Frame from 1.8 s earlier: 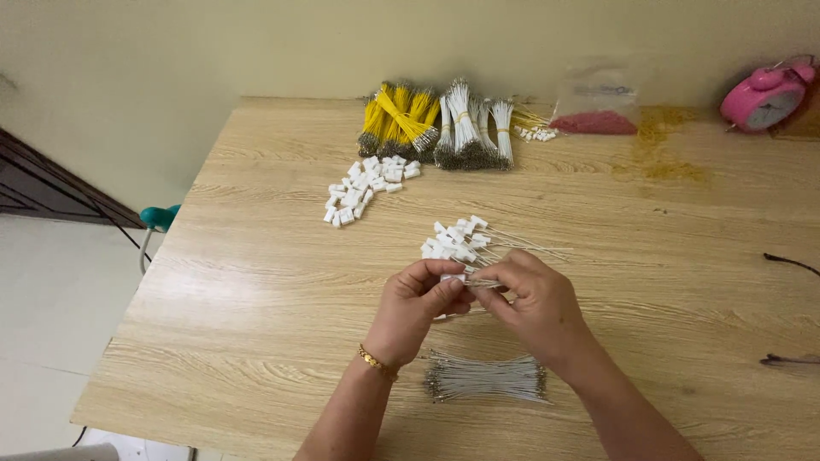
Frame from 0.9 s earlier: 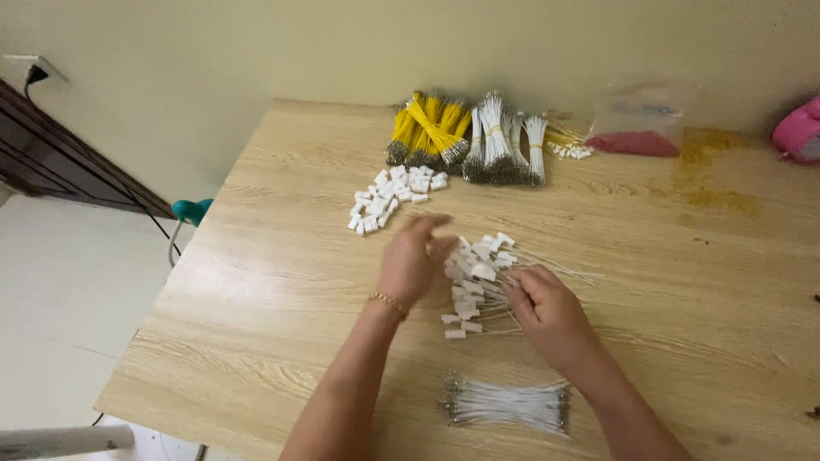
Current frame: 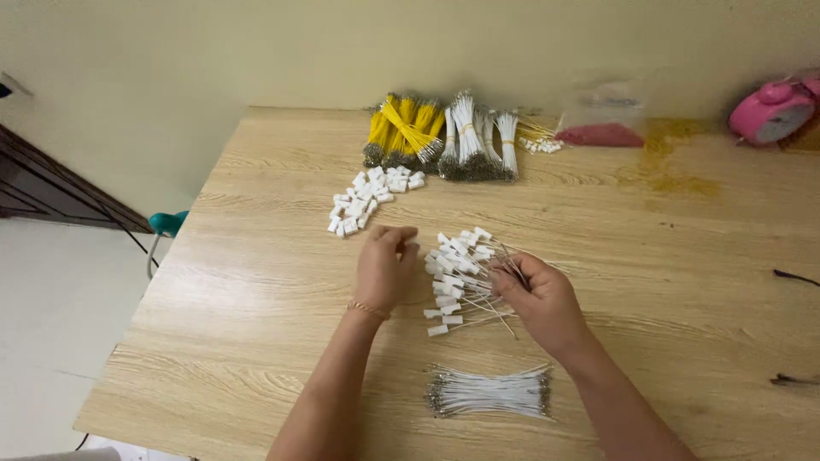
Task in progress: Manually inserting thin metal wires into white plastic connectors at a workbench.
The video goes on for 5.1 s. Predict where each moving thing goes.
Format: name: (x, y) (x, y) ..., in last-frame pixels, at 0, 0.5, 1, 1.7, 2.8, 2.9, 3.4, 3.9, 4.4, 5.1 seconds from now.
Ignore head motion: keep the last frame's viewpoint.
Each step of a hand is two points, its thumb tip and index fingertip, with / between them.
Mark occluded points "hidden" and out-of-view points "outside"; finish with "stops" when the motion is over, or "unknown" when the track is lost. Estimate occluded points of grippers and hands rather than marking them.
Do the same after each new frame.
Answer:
white plastic connector: hidden hidden hidden hidden hidden hidden (372, 265) (457, 301) (447, 298) (454, 300)
small bunch of thin white wires: (515, 273) (507, 290) (507, 290) (503, 291) (502, 282) (504, 281) (505, 293) (500, 303) (496, 306) (491, 307)
left hand: (411, 246)/(413, 233) (453, 286)/(460, 273) (450, 286)/(455, 273) (455, 291)/(459, 277) (348, 242)/(348, 234) (350, 246)/(351, 238) (376, 268)/(373, 259) (448, 306)/(455, 297) (447, 303)/(450, 287) (457, 304)/(457, 291)
right hand: (497, 277)/(489, 270) (488, 294)/(484, 291) (489, 297)/(489, 298) (484, 295)/(487, 294) (497, 282)/(492, 278) (490, 288)/(487, 284) (488, 293)/(480, 295) (484, 308)/(485, 306) (477, 314)/(481, 312) (475, 311)/(481, 306)

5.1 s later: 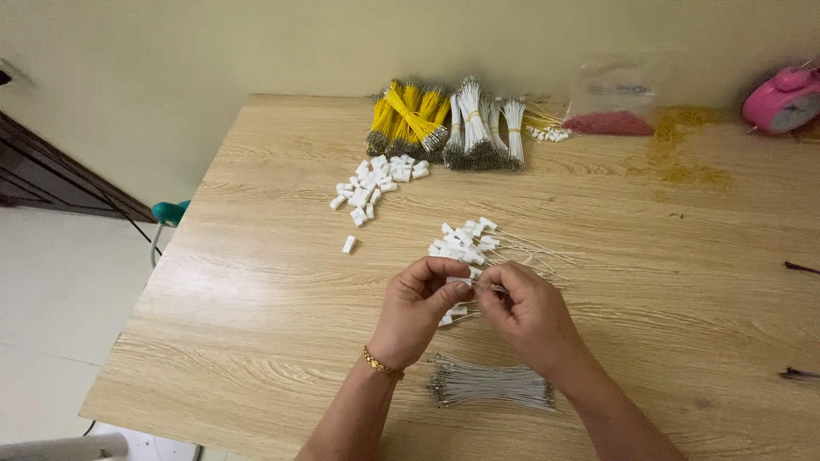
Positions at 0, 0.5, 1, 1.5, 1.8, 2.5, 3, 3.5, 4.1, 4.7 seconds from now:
white plastic connector: (348, 243) (348, 243) (396, 257) (454, 273) (452, 270) (454, 270) (460, 274) (459, 279) hidden hidden
white plastic connector: (357, 216) (357, 216) (357, 216) (357, 216) (357, 216) (357, 216) (357, 216) (357, 216) (361, 218) (448, 278)
left hand: (461, 286)/(462, 273) (436, 259)/(432, 240) (379, 244)/(374, 238) (444, 267)/(448, 256) (438, 265)/(440, 257) (444, 267)/(444, 257) (444, 270)/(447, 262) (450, 264)/(455, 258) (369, 225)/(355, 211) (451, 279)/(452, 267)
right hand: (480, 293)/(486, 288) (485, 278)/(480, 279) (487, 278)/(488, 277) (486, 291)/(483, 285) (483, 292)/(485, 282) (478, 292)/(487, 283) (480, 287)/(482, 280) (477, 288)/(478, 289) (484, 285)/(491, 277) (485, 296)/(485, 290)

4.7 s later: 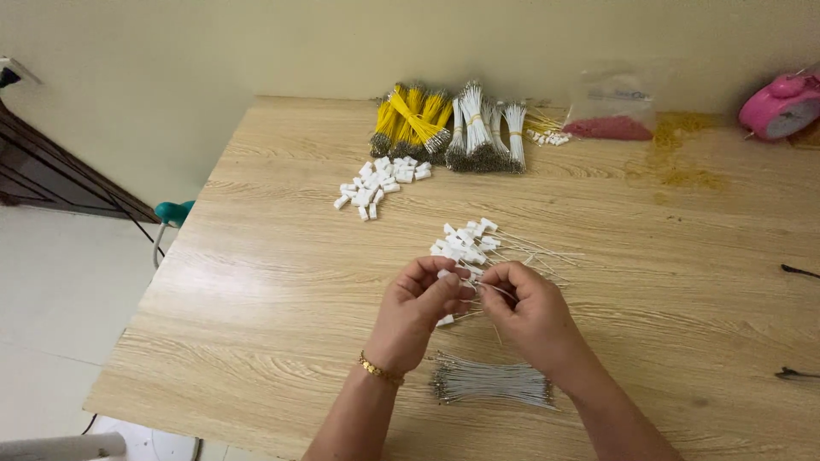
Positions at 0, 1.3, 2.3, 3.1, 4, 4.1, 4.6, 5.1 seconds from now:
white plastic connector: (363, 213) (363, 213) (363, 213) (363, 213) (424, 259) (430, 264) (454, 285) (459, 286)
left hand: (451, 277)/(452, 266) (460, 277)/(464, 282) (447, 270)/(453, 265) (434, 237)/(427, 224) (402, 258)/(405, 248) (424, 269)/(427, 258) (442, 283)/(447, 276) (442, 282)/(451, 278)
right hand: (484, 294)/(485, 288) (487, 285)/(483, 286) (471, 297)/(478, 287) (481, 276)/(476, 273) (478, 284)/(474, 276) (475, 288)/(475, 277) (480, 294)/(480, 286) (476, 298)/(476, 287)

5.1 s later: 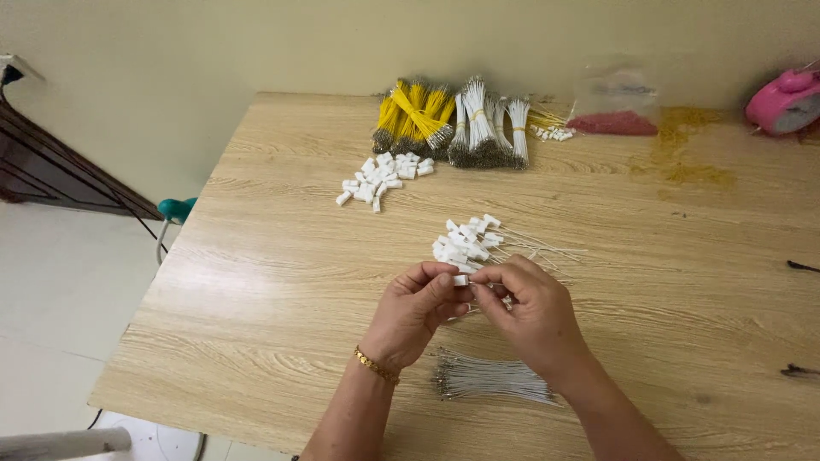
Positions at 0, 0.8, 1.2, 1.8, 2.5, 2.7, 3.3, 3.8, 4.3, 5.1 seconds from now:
small bunch of thin white wires: hidden hidden hidden hidden (466, 366) (465, 359) (500, 287) (500, 290) (503, 287) (501, 282)
left hand: (443, 276)/(453, 272) (442, 278)/(448, 272) (444, 278)/(451, 275) (453, 275)/(459, 273) (381, 203)/(375, 197) (388, 213)/(383, 200) (447, 284)/(453, 273) (468, 288)/(473, 288) (465, 282)/(470, 283) (443, 268)/(452, 265)
right hand: (477, 292)/(477, 281) (477, 293)/(479, 283) (472, 297)/(471, 284) (477, 288)/(482, 282) (454, 379)/(467, 363) (457, 360)/(473, 360) (490, 293)/(485, 282) (487, 297)/(485, 292) (487, 292)/(485, 290) (485, 289)/(488, 288)

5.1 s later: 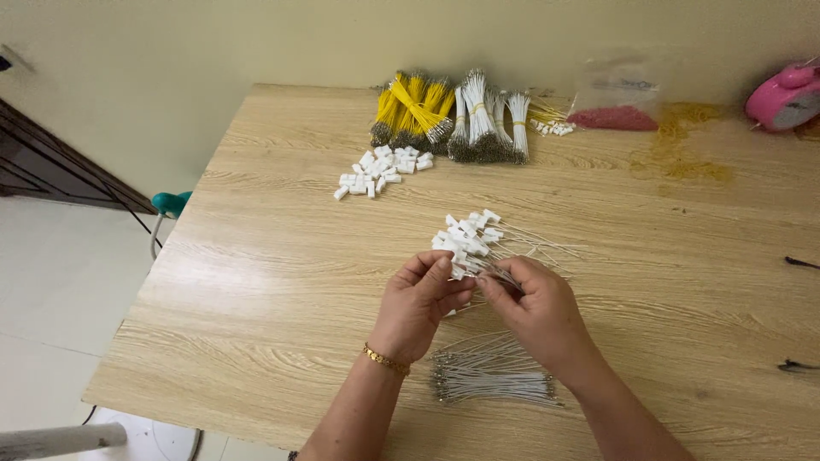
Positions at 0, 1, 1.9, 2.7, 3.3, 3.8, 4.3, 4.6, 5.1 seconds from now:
small bunch of thin white wires: (500, 275) (504, 277) (500, 282) (517, 254) (512, 277) (509, 282) (510, 277) (510, 279) (503, 280)
left hand: (441, 262)/(450, 259) (443, 273)/(458, 264) (454, 273)/(466, 266) (385, 195)/(376, 186) (445, 262)/(453, 254) (465, 275)/(471, 276) (464, 269)/(470, 280) (452, 265)/(465, 266) (450, 263)/(468, 272)
right hand: (483, 283)/(486, 281) (488, 285)/(491, 273) (484, 287)/(489, 282) (509, 263)/(515, 251) (488, 285)/(484, 279) (484, 288)/(486, 284) (490, 280)/(489, 280) (492, 284)/(489, 282) (489, 290)/(494, 279)

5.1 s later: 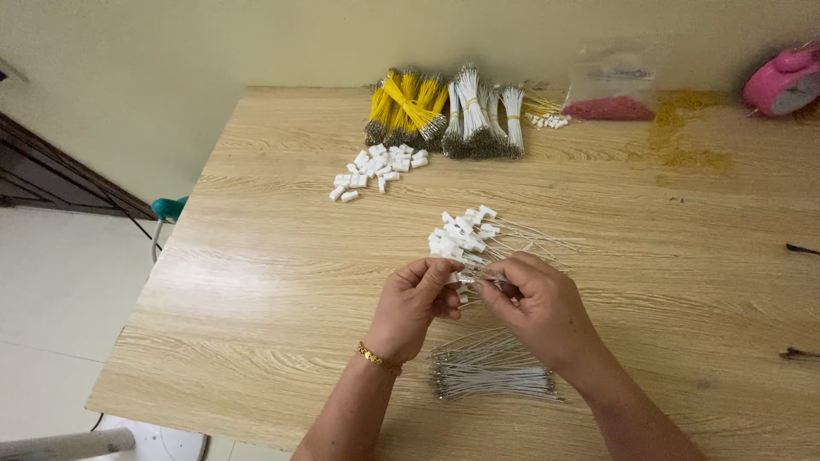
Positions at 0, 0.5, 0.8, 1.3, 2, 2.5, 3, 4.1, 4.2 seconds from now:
white plastic connector: (381, 184) (381, 184) (381, 184) (381, 184) hidden hidden hidden (457, 271) (457, 271)
small bunch of thin white wires: (496, 279) (489, 280) (482, 283) (486, 269) (508, 265) (506, 283) (510, 271) (500, 277) (499, 277)
left hand: (443, 263)/(462, 271) (456, 269)/(463, 276) (457, 267)/(461, 274) (416, 207)/(411, 211) (417, 212)/(423, 207) (464, 271)/(470, 273) (466, 272)/(474, 277) (437, 263)/(450, 262) (438, 263)/(451, 262)
right hand: (482, 290)/(486, 278) (479, 291)/(480, 281) (478, 294)/(480, 278) (479, 275)/(475, 270) (495, 272)/(492, 268) (487, 288)/(488, 288) (497, 276)/(492, 281) (488, 288)/(491, 276) (489, 288)/(490, 275)

